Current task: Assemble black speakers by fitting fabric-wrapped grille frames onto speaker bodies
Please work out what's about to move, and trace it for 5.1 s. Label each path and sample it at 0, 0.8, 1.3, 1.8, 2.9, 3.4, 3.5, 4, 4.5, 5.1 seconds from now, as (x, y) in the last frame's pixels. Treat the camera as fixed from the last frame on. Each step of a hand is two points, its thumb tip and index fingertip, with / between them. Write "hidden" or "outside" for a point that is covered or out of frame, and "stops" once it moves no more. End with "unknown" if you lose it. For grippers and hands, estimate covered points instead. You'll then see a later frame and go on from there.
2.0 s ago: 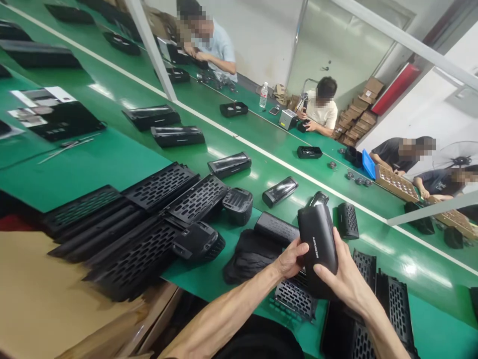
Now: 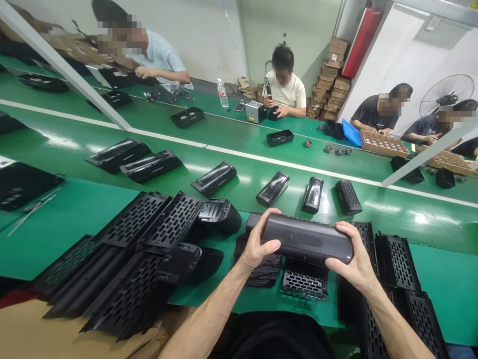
black speaker with perforated grille: (306, 240) (306, 245) (309, 251) (307, 253) hidden hidden hidden (430, 280) stops
black fabric sheet: hidden hidden hidden hidden hidden (260, 261) (260, 262) (289, 278) (295, 277) (301, 285)
left hand: (278, 243)/(278, 213) (279, 248)/(279, 216) (280, 253)/(281, 222) (279, 239)/(281, 221) (271, 245)/(265, 247) (265, 249)/(263, 253) (266, 247)/(264, 251) (288, 273)/(287, 279) (281, 276)/(282, 276) (286, 281)/(282, 285)
right hand: (327, 256)/(336, 227) (331, 259)/(337, 231) (331, 264)/(337, 236) (332, 258)/(332, 238) unknown

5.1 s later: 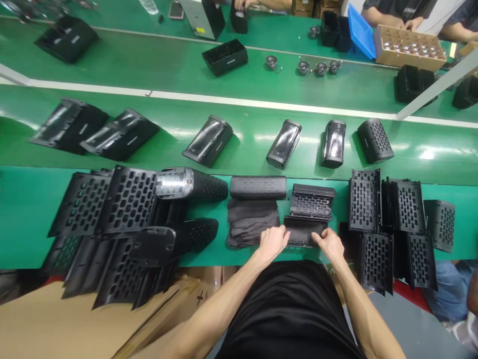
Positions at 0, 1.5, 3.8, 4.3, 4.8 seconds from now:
glossy black speaker body: (334, 143) (334, 143) (368, 188) (404, 203) hidden
black perforated grille frame: (305, 233) (303, 236) (275, 223) (281, 225) (283, 224)
black fabric sheet: (302, 234) (303, 237) (275, 223) (281, 225) (283, 224)
left hand: (287, 233)/(284, 236) (275, 234)/(266, 238) (275, 227)/(276, 208) (283, 229)/(283, 210) (283, 228)/(284, 207)
right hand: (315, 232)/(321, 237) (334, 227)/(337, 225) (406, 198)/(358, 175) (463, 221)/(384, 172) unknown

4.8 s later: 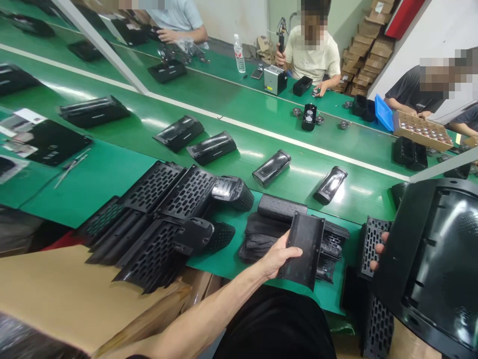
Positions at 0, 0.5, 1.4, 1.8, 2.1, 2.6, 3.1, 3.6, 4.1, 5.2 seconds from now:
glossy black speaker body: hidden hidden (326, 234) (327, 220) (325, 207) (337, 221) (329, 227) (321, 232) (321, 235) (323, 239)
black perforated grille frame: (302, 249) (308, 243) (316, 239) hidden hidden hidden hidden hidden hidden hidden
left hand: (304, 253)/(304, 234) (296, 224)/(313, 229) (303, 223)/(317, 213) (306, 213)/(315, 199) (308, 206)/(309, 184) (302, 214)/(314, 169) unknown

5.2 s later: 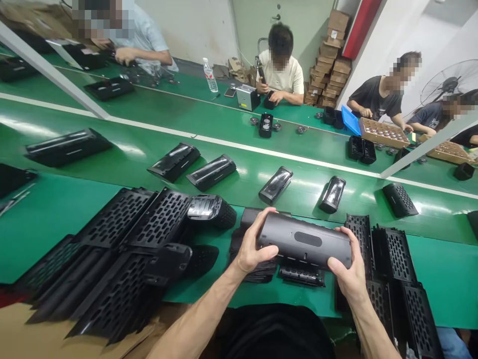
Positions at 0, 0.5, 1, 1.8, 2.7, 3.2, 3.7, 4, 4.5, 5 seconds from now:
glossy black speaker body: (305, 242) (308, 247) (311, 248) (369, 184) (376, 199) stops
black perforated grille frame: hidden (307, 258) (311, 249) (371, 181) (378, 198) stops
black fabric sheet: hidden hidden hidden (261, 246) (258, 256) (295, 270) (301, 273) (301, 274) (297, 280) (297, 277)
left hand: (275, 250)/(275, 212) (278, 248)/(279, 213) (283, 252)/(282, 216) (288, 218)/(286, 219) (261, 245)/(261, 250) (292, 277)/(291, 278) (288, 256)/(284, 248) (286, 264)/(287, 258) (281, 273)/(281, 260) (280, 270)/(282, 253)
right hand: (331, 257)/(339, 228) (336, 254)/(340, 232) (338, 249)/(338, 235) (382, 191)/(384, 196) unknown

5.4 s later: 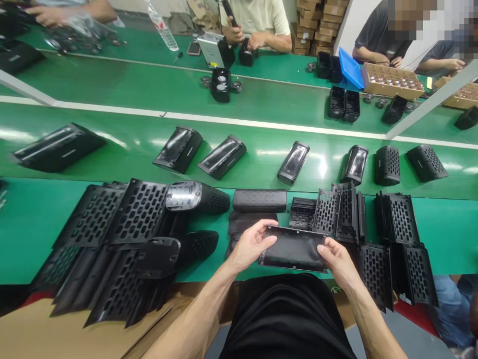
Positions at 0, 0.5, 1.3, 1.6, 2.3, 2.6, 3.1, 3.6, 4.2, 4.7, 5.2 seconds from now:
black perforated grille frame: (294, 248) (295, 248) (295, 246) (295, 246) (297, 241) (299, 244) (299, 242) (301, 240) (305, 238) (305, 236) (305, 234)
black fabric sheet: (294, 249) (295, 249) (295, 247) (295, 246) (297, 241) (299, 246) (300, 243) (301, 241) (305, 240) (306, 237) (306, 236)
left hand: (275, 236)/(277, 225) (275, 232)/(278, 224) (271, 237)/(274, 218) (270, 235)/(274, 217) (281, 225)/(281, 220) (280, 228)/(280, 222) (284, 222)/(279, 218) (285, 220)/(283, 217) (294, 220)/(288, 218) (296, 216)/(293, 214) (297, 216)/(293, 213)
right hand: (317, 246)/(320, 251) (321, 239)/(324, 251) (321, 241)/(325, 248) (321, 242)/(326, 249) (316, 230)/(320, 232) (320, 232)/(323, 234) (319, 229)/(322, 232) (322, 226)/(324, 231) (324, 226)/(326, 232) (324, 224)/(327, 226) (323, 221)/(327, 225)

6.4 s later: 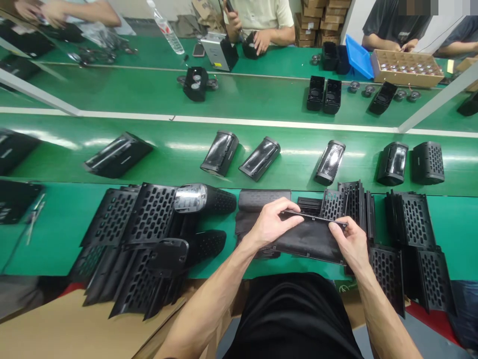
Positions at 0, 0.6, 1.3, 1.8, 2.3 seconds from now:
glossy black speaker body: (393, 164) (393, 164) (393, 164) (340, 159) (284, 254)
black perforated grille frame: (310, 236) (309, 237) (293, 236) (164, 264) outside
black fabric sheet: (310, 239) (309, 239) (293, 236) (164, 264) outside
left hand: (301, 216)/(299, 214) (296, 218)/(293, 218) (281, 219)/(304, 240) (115, 278)/(199, 238) outside/(49, 332)
right hand: (330, 223)/(333, 227) (334, 223)/(332, 225) (327, 183)/(326, 181) (325, 146)/(350, 140) (275, 234)/(273, 259)

